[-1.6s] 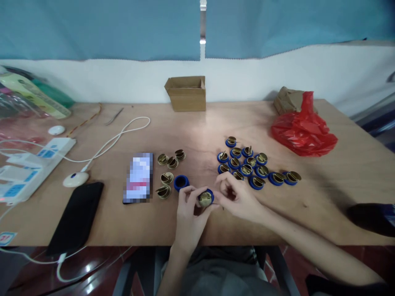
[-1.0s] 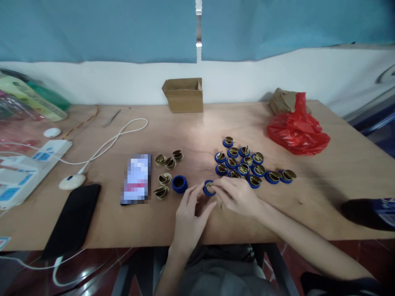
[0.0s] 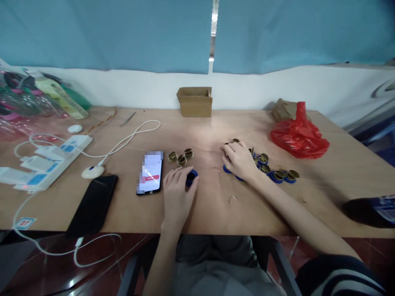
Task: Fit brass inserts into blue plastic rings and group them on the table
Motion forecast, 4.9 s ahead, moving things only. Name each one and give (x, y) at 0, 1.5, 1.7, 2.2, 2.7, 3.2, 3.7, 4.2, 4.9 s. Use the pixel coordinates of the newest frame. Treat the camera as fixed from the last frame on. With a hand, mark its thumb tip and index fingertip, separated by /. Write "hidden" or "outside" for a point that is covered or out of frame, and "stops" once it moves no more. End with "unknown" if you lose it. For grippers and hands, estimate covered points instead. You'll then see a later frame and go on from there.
blue plastic ring: (192, 176) (207, 203) (217, 188) (220, 193) (220, 196) (217, 191) (218, 188) (212, 196) (212, 197)
brass insert: hidden (209, 202) (218, 189) (221, 199) (221, 202) (218, 194) (217, 195) (212, 195) (211, 197)
left hand: (195, 178)/(193, 169) (213, 206)/(208, 192) (216, 199)/(209, 182) (215, 195)/(218, 193) (215, 194)/(219, 199) (218, 196)/(215, 188) (210, 192)/(212, 185) (218, 201)/(209, 188) (217, 201)/(211, 190)
right hand: (223, 151)/(222, 154) (212, 200)/(214, 202) (225, 189)/(222, 192) (228, 191)/(225, 187) (225, 192)/(224, 198) (225, 192)/(219, 193) (224, 190)/(221, 190) (231, 186)/(229, 183) (230, 195)/(231, 198)

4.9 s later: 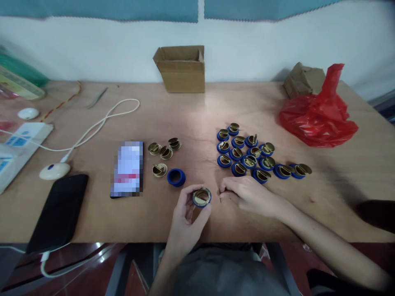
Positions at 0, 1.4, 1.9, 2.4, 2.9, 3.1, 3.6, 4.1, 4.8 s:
blue plastic ring: (202, 198) (205, 207) (208, 208) (208, 208) (209, 207) (209, 207) (209, 207) (210, 203) (209, 202)
brass insert: (201, 197) (208, 204) (210, 207) (210, 207) (211, 205) (211, 205) (211, 204) (211, 201) (210, 199)
left hand: (208, 204)/(201, 190) (213, 211)/(207, 198) (215, 212)/(208, 198) (211, 211)/(207, 200) (210, 210)/(208, 199) (209, 210)/(208, 199) (209, 210)/(208, 198) (209, 210)/(210, 191) (210, 209)/(207, 189)
right hand: (225, 193)/(226, 198) (214, 197)/(223, 207) (208, 204)/(221, 208) (208, 202)/(222, 208) (207, 202)/(221, 206) (207, 201)/(221, 206) (206, 208)/(222, 208) (209, 193)/(219, 201) (211, 190)/(218, 200)

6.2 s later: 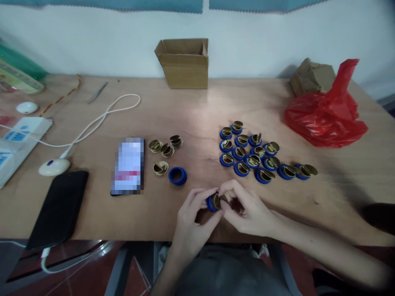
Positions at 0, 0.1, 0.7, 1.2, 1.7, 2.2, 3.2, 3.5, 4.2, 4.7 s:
blue plastic ring: (212, 203) (217, 200) (224, 176) (225, 173) stops
brass insert: (216, 201) (220, 197) (225, 173) (227, 172) stops
blue plastic ring: (178, 175) (178, 175) (178, 175) (178, 174) (159, 167) (161, 165) (217, 187) (216, 191) (217, 198) (213, 191)
brass insert: (160, 168) (160, 168) (160, 168) (160, 168) (159, 168) (159, 167) (217, 193) (216, 197) (218, 202) (214, 192)
left hand: (218, 208)/(219, 191) (219, 208)/(219, 189) (187, 200)/(190, 193) (182, 179)/(178, 168) (164, 169)/(160, 159) (164, 168)/(162, 158) (206, 200)/(199, 176) (207, 193)/(211, 188) (208, 197)/(213, 200) (212, 200)/(209, 185)
right hand: (224, 202)/(222, 198) (228, 196)/(226, 194) (229, 175)/(227, 177) (231, 169)/(228, 169) (234, 173)/(233, 171) (228, 191)/(225, 197) (224, 194)/(213, 186) (223, 194)/(213, 195) (218, 192)/(217, 201) (220, 198)/(212, 191)

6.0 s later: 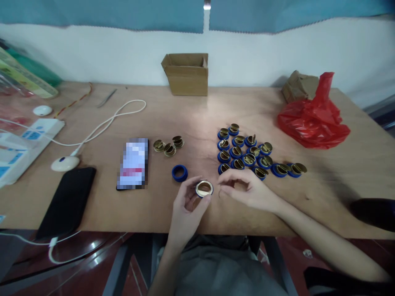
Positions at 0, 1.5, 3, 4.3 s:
blue plastic ring: (204, 190) (208, 195) (210, 201) hidden
brass insert: (204, 188) (210, 193) (212, 200) hidden
left hand: (209, 195)/(202, 180) (216, 201)/(205, 185) (218, 205)/(210, 193) (207, 205)/(217, 191)
right hand: (220, 188)/(217, 188) (217, 182)/(224, 195) (211, 197)/(220, 201) (215, 207)/(220, 214)

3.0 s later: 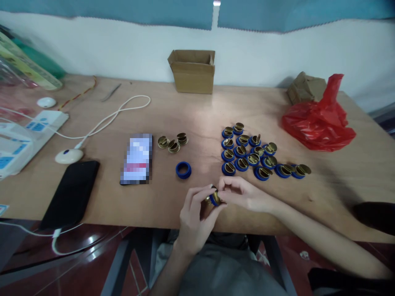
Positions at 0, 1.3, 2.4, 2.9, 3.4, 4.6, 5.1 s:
left hand: (221, 203)/(214, 190) (210, 202)/(222, 188) (214, 203)/(223, 190) (213, 203)/(215, 186) (218, 200)/(209, 180) (218, 202)/(210, 183) (218, 207)/(205, 187)
right hand: (216, 195)/(224, 199) (219, 205)/(222, 212) (224, 202)/(221, 208) (222, 200)/(219, 205) (216, 189)/(219, 196) (215, 196)/(222, 195) (223, 205)/(214, 203)

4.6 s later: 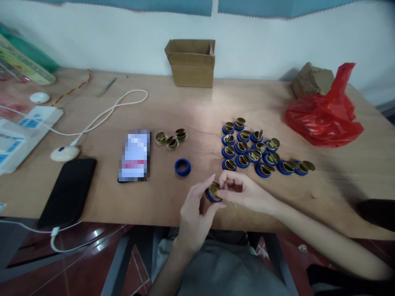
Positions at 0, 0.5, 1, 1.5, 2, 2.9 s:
left hand: (219, 200)/(210, 180) (218, 205)/(205, 184) (221, 209)/(207, 186) (222, 201)/(209, 182) (222, 195)/(213, 170) (188, 167)/(183, 156)
right hand: (215, 193)/(223, 192) (223, 203)/(214, 201) (222, 201)/(220, 203) (230, 179)/(227, 184) (252, 158)/(248, 169) (224, 180)/(229, 188)

